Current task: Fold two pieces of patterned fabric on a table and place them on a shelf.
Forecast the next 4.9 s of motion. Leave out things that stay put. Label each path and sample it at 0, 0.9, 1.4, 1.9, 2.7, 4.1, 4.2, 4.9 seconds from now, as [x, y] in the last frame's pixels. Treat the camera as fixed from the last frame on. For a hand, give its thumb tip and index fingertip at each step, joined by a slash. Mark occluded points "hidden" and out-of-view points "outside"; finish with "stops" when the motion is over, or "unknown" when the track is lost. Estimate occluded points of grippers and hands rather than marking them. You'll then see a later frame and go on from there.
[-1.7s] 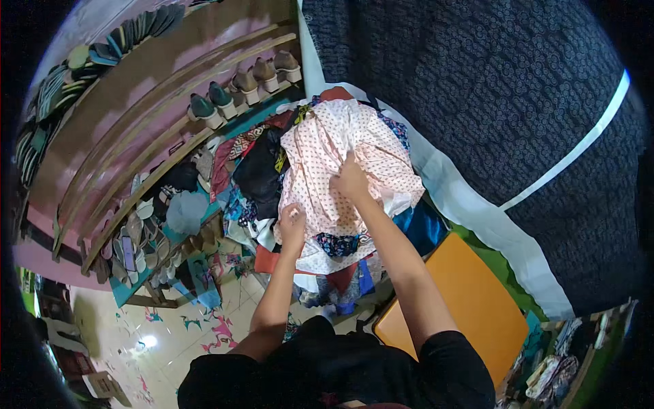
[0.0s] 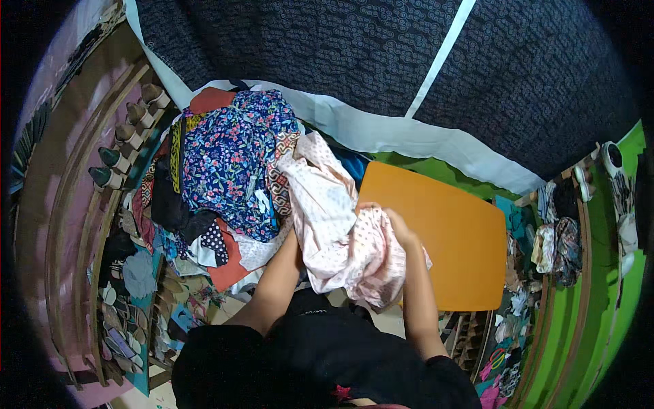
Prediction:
pale pink polka-dot satin fabric: [342, 230] [364, 214] [445, 196] [406, 238] [428, 241] [448, 218] [441, 218] [441, 235]
left hand: [333, 200]/[326, 176] [283, 196]/[278, 172] [287, 197]/[278, 172] [359, 225]/[351, 207] [397, 212]/[394, 203] [362, 186]/[367, 181] [378, 204]/[379, 200] [355, 222]/[354, 219]
right hand: [382, 208]/[372, 208] [389, 189]/[380, 190] [482, 208]/[472, 199] [447, 248]/[437, 250] [459, 231]/[466, 223] [512, 215]/[513, 216] [489, 222]/[491, 223] [514, 266]/[508, 254]

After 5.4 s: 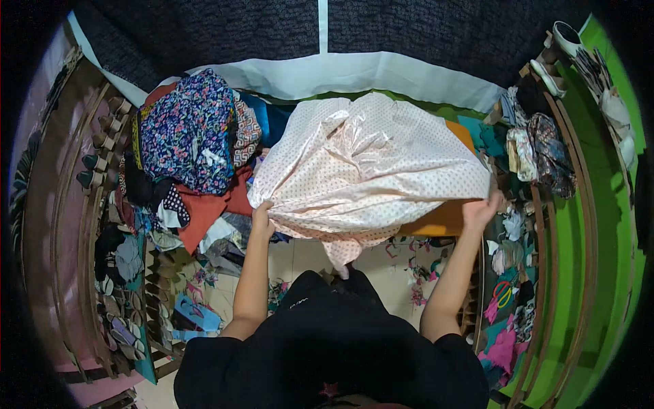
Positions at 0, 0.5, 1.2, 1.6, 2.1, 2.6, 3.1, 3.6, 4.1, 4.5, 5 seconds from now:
pale pink polka-dot satin fabric: [360, 172] [368, 186] [369, 183] [365, 188] [356, 179] [399, 141] [396, 158] [385, 164] [375, 180] [367, 186] [379, 167]
left hand: [273, 203]/[279, 201] [306, 241]/[328, 240] [243, 234]/[270, 215] [234, 219]/[240, 205] [246, 122]/[246, 113] [433, 90]/[423, 82] [388, 202]/[378, 192] [282, 151]/[286, 154] [263, 191]/[268, 194] [260, 206]/[258, 197] [297, 162]/[301, 162]
right hand: [489, 191]/[477, 181] [392, 238]/[383, 235] [445, 197]/[434, 194] [397, 219]/[426, 229] [339, 219]/[337, 201] [410, 178]/[407, 178] [410, 198]/[409, 196] [470, 198]/[466, 194] [460, 233]/[455, 232] [455, 233]/[458, 234] [451, 202]/[444, 201]

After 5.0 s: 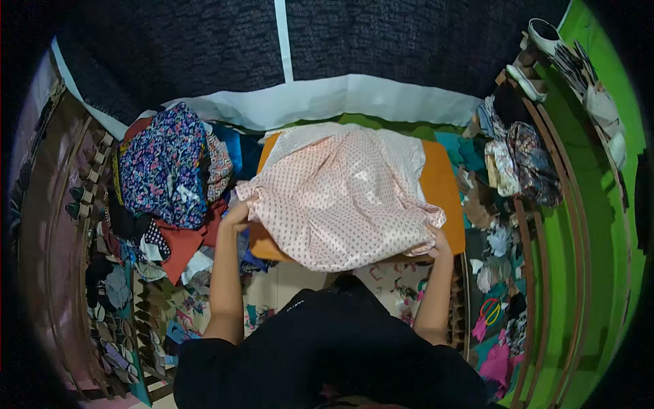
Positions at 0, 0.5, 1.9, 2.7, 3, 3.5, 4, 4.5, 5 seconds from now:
pale pink polka-dot satin fabric: [345, 196] [374, 96] [336, 225] [329, 235] [336, 215] [324, 221] [341, 233] [334, 245] [334, 243]
left hand: [262, 198]/[267, 197] [270, 61]/[274, 60] [198, 269]/[195, 273] [163, 266]/[159, 259] [224, 269]/[218, 275] [198, 243]/[207, 238] [231, 292]/[221, 285] [193, 264]/[202, 255] [194, 262]/[202, 254]
right hand: [425, 224]/[418, 224] [448, 93]/[442, 93] [466, 284]/[468, 287] [484, 291]/[483, 290] [455, 278]/[450, 269] [445, 273]/[440, 266] unknown

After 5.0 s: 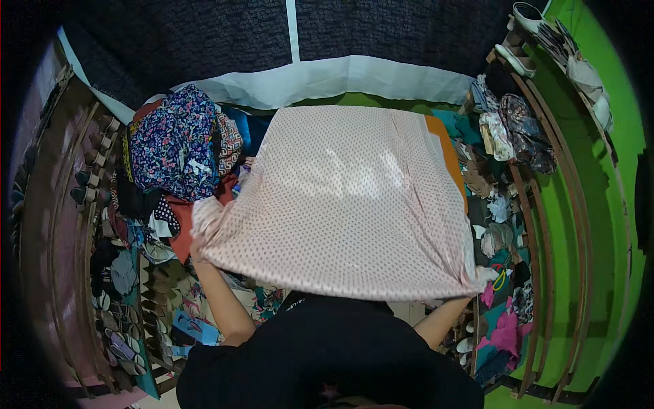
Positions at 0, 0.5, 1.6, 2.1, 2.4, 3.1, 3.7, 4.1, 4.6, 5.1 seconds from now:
pale pink polka-dot satin fabric: [347, 199] [334, 198] [345, 166] [337, 158] [326, 163] [338, 183] [330, 179] [332, 173] [338, 163] [329, 170]
left hand: [209, 227]/[217, 219] [265, 220]/[275, 218] [290, 163]/[282, 162] [291, 166]/[284, 168] [308, 162]/[310, 168] [351, 208]/[343, 197] [303, 206]/[301, 209] [277, 201]/[253, 194] [338, 176]/[344, 160] [283, 185]/[280, 176]
right hand: [476, 264]/[473, 266] [444, 215]/[437, 211] [401, 154]/[420, 155] [389, 134]/[387, 129] [353, 190]/[341, 194] [428, 203]/[426, 205] [371, 164]/[380, 162] [388, 162]/[384, 162] [380, 204]/[366, 199] [379, 157]/[377, 149]

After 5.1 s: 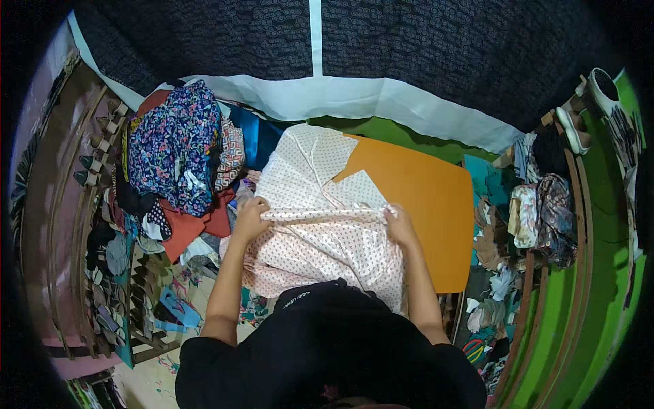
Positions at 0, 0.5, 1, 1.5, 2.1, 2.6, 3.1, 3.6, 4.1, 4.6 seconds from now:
pale pink polka-dot satin fabric: [325, 220] [337, 218] [337, 218] [354, 219] [367, 217] [373, 215] [374, 192] [373, 194] [367, 204] [364, 211]
left hand: [273, 225]/[272, 213] [328, 258]/[328, 247] [328, 240]/[329, 229] [344, 232]/[342, 216] [311, 197]/[314, 183] [278, 134]/[280, 134] [339, 158]/[324, 136] unknown
right hand: [384, 217]/[386, 205] [420, 239]/[430, 229] [387, 236]/[390, 223] [431, 251]/[437, 237] [486, 238]/[486, 240] [499, 206]/[510, 203] [467, 153]/[487, 148] [406, 185]/[421, 177] [386, 198]/[401, 182] [361, 271]/[379, 247]

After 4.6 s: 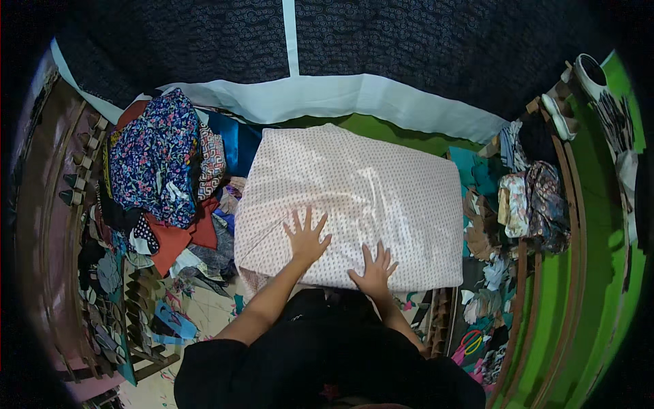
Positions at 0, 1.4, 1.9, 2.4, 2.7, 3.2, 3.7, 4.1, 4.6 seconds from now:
pale pink polka-dot satin fabric: [349, 210] [345, 217] [341, 227] [342, 240] [339, 240] [334, 253] [333, 254] [336, 244] [335, 250]
left hand: [330, 237]/[325, 215] [283, 290]/[267, 285] [302, 285]/[305, 284] [279, 239]/[287, 236] [275, 229]/[286, 226] [315, 281]/[313, 266] [304, 272]/[300, 271] [297, 293]/[293, 278] [262, 280]/[263, 272]
right hand: [351, 271]/[367, 245] [326, 276]/[333, 246] [330, 280]/[344, 254] [302, 314]/[326, 293] [298, 299]/[315, 282] [321, 286]/[330, 282] [301, 301]/[324, 273] [348, 294]/[352, 278] [359, 301]/[359, 293]

